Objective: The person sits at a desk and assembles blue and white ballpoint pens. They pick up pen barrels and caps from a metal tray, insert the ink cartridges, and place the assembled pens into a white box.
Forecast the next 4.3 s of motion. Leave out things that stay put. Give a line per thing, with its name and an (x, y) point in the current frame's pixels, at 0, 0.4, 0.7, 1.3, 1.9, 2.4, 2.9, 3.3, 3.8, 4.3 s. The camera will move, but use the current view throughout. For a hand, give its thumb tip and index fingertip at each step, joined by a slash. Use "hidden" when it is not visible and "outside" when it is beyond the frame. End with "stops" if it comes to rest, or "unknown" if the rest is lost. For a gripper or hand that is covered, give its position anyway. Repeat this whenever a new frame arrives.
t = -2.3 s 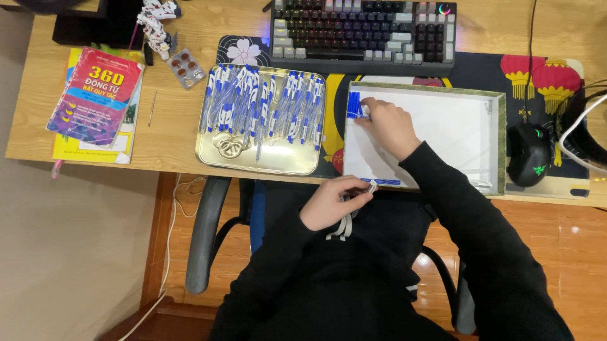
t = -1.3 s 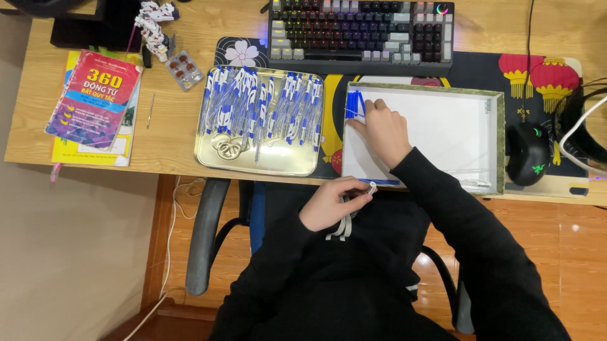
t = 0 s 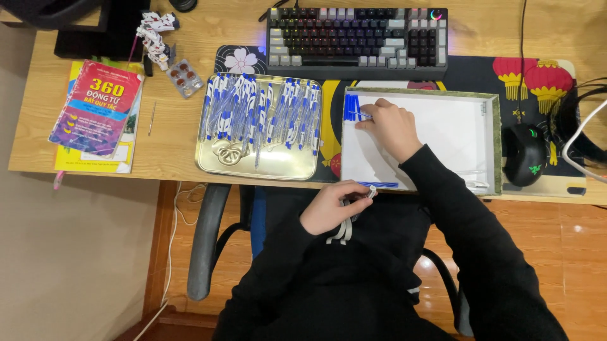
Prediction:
clear pen barrel with white clip: (368, 194) (368, 194) (367, 193) (344, 181) (363, 154) (365, 151) (465, 78) (469, 116) (453, 135) (456, 126)
thin blue ink refill: (364, 114) (364, 111) (363, 114) (378, 114) (422, 144) (403, 153) (552, 100) (501, 114) (479, 127) (492, 129)
small metal spring: hidden hidden hidden hidden hidden hidden (375, 139) (369, 129) (379, 125) (381, 124)
left hand: (370, 201)/(372, 191) (370, 202)/(372, 192) (370, 200)/(370, 190) (346, 179)/(348, 160) (327, 166)/(331, 156) (357, 181)/(368, 179) (356, 181)/(368, 179) (355, 177)/(365, 175) (357, 179)/(367, 181) (358, 180)/(368, 181)
right hand: (357, 125)/(363, 111) (358, 121)/(364, 109) (355, 120)/(363, 109) (360, 123)/(362, 116) (389, 159)/(381, 146) (366, 156)/(364, 153) (489, 93)/(470, 71) (471, 120)/(476, 98) (450, 130)/(448, 135) (456, 131)/(450, 131)

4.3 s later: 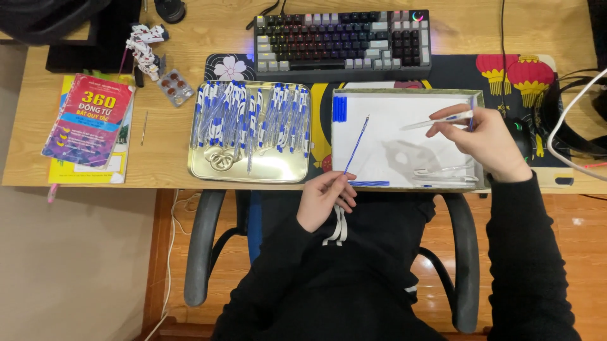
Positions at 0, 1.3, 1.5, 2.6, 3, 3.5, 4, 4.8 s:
clear pen barrel with white clip: (437, 120) (442, 150) (441, 151) (448, 167) stops
blue ink refill: (357, 145) (361, 147) (360, 147) (375, 159) (378, 159) (368, 151) (363, 145) (357, 177)
thin blue ink refill: (471, 121) (456, 144) (457, 144) (467, 92) (462, 91) (442, 103) (384, 139) (358, 163)
small metal spring: (366, 122) (370, 125) (369, 124) (435, 101) (458, 105) (453, 105) (447, 105) (447, 105)
left hand: (346, 178)/(357, 179) (347, 180)/(359, 182) (346, 180)/(357, 182) (351, 185)/(360, 183) (351, 184)/(361, 182) (347, 179)/(357, 177) (352, 184)/(363, 190) (362, 223)/(364, 223)
right hand: (438, 125)/(431, 125) (456, 150)/(454, 141) (455, 151)/(456, 146) (440, 97)/(441, 97) (460, 102)/(466, 100) (441, 103)/(443, 102) (366, 149)/(359, 145) (355, 177)/(356, 174)

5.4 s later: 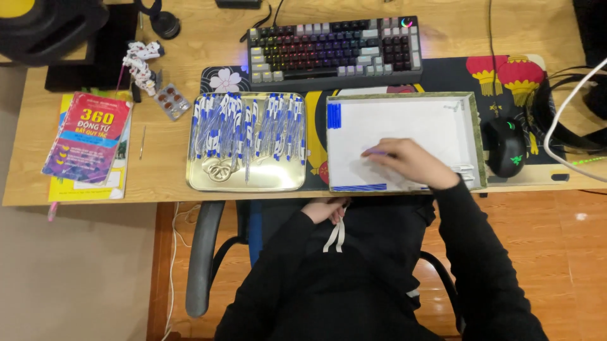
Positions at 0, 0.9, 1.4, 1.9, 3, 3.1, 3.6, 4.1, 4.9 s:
thin blue ink refill: (377, 153) (496, 148) (496, 138) (499, 141) (500, 139) (500, 140) (523, 191) (420, 202) (387, 211)
clear pen barrel with white clip: hidden hidden hidden hidden hidden hidden (250, 131) (310, 152) (358, 196)
blue pen plunger: hidden hidden hidden hidden hidden hidden hidden (330, 126) (371, 182)
black computer mouse: (505, 147) (515, 135) (519, 126) (514, 125) (507, 129) (505, 130) (504, 144) stops
left hand: (345, 199)/(344, 211) (349, 197)/(351, 201) (343, 194)/(346, 198) (320, 190)/(320, 200) (267, 142)/(269, 129) (258, 143)/(248, 128) (268, 149)/(257, 146) (300, 172)/(296, 170) (357, 201)/(359, 188)
right hand: (367, 156)/(363, 156) (495, 144)/(514, 123) (500, 136)/(519, 114) (500, 136)/(512, 115) (511, 128)/(526, 114) (510, 131)/(524, 116) (531, 171)/(537, 151) (423, 180)/(397, 181) (371, 199)/(363, 190)

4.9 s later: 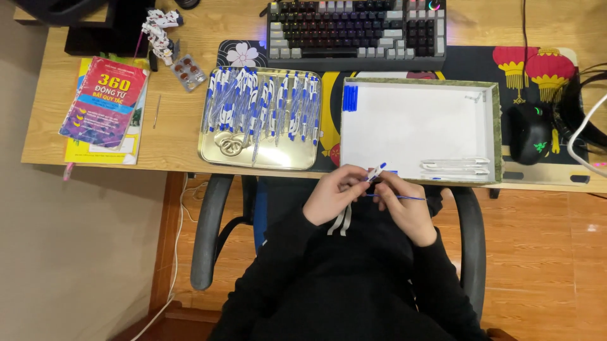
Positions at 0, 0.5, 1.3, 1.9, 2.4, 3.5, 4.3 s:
thin blue ink refill: (396, 197) (397, 201) (399, 197) (401, 192) (437, 198) (403, 191) (396, 189)
clear pen barrel with white clip: (368, 180) (350, 171) (363, 184) (364, 193) (370, 204) (356, 197) (350, 192)
blue pen plunger: (382, 167) (360, 156) (361, 173) (375, 185) (395, 193) (374, 197) (372, 182)
left hand: (367, 185)/(369, 172) (354, 170)/(356, 163) (366, 186)/(365, 175) (373, 200)/(364, 190) (376, 210)/(377, 199) (370, 203)/(373, 200) (364, 193)/(371, 189)
right hand: (381, 184)/(373, 174) (379, 181)/(372, 172) (374, 187)/(370, 185) (374, 190)/(372, 183) (406, 186)/(399, 186) (381, 188)/(378, 183) (372, 187)/(369, 184)

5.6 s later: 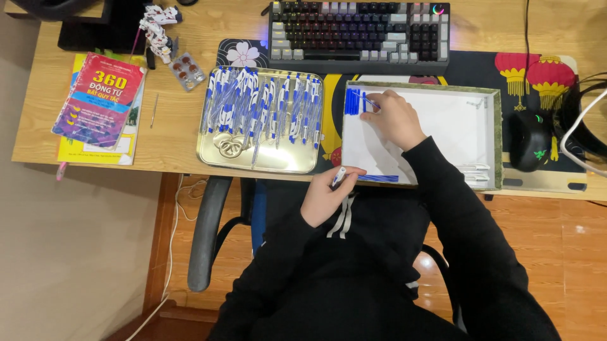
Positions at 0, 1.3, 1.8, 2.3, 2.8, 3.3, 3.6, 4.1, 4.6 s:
thin blue ink refill: (370, 101) (345, 183) (413, 138) (523, 109) (456, 125) (465, 144) (465, 144) (483, 117) (460, 118)
clear pen barrel with white clip: (338, 178) (323, 181) (361, 145) (481, 89) (449, 122) (458, 152) (458, 152) (466, 123) (451, 122)
blue ink refill: hidden (324, 182) (361, 145) (368, 153) (353, 142) (351, 140) (353, 140) (352, 137) (355, 135)
small metal spring: hidden hidden hidden (379, 139) (362, 125) (359, 122) (361, 123) (362, 120) (364, 116)
left hand: (357, 174)/(364, 171) (307, 164)/(313, 156) (335, 163)/(342, 153) (351, 174)/(360, 171) (342, 167)/(350, 167) stops
right hand: (360, 116)/(369, 99) (339, 187)/(323, 173) (371, 141)/(370, 132) (457, 97)/(455, 94) (450, 133)/(447, 119) (463, 158)/(466, 157) (464, 160)/(460, 151) (467, 125)/(464, 127) (452, 120)/(449, 134)

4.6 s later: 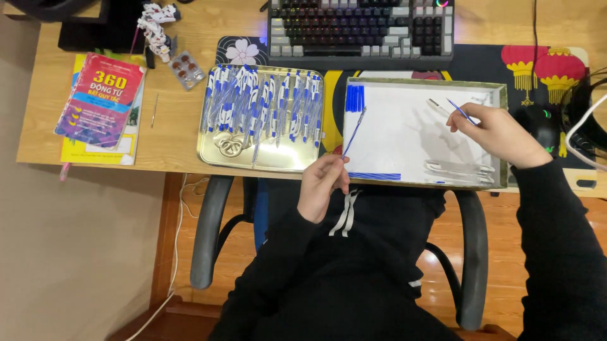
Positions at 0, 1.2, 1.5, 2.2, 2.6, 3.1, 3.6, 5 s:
thin blue ink refill: (463, 114) (446, 130) (447, 134) (421, 129) (418, 128) (477, 101) (416, 135) (368, 156)
clear pen barrel with white clip: (453, 118) (457, 141) (458, 149) (457, 159) stops
blue ink refill: (354, 133) (357, 132) (357, 132) (374, 142) (378, 147) (377, 144) (380, 148) (371, 175)
small metal spring: (362, 114) (368, 110) (368, 110) (391, 124) (397, 132) (483, 109) (475, 100) (475, 100)
left hand: (341, 162)/(347, 164) (341, 164)/(346, 170) (342, 164)/(346, 169) (351, 169)/(358, 169) (351, 169)/(359, 167) (353, 169)/(359, 170) (354, 169)/(358, 166) (357, 174)/(367, 171)
right hand: (454, 116)/(451, 130) (440, 141)/(446, 138) (444, 150)/(444, 148) (411, 133)/(399, 118) (396, 138)/(395, 128) (486, 110)/(492, 113) (404, 136)/(389, 128) (367, 171)/(368, 163)

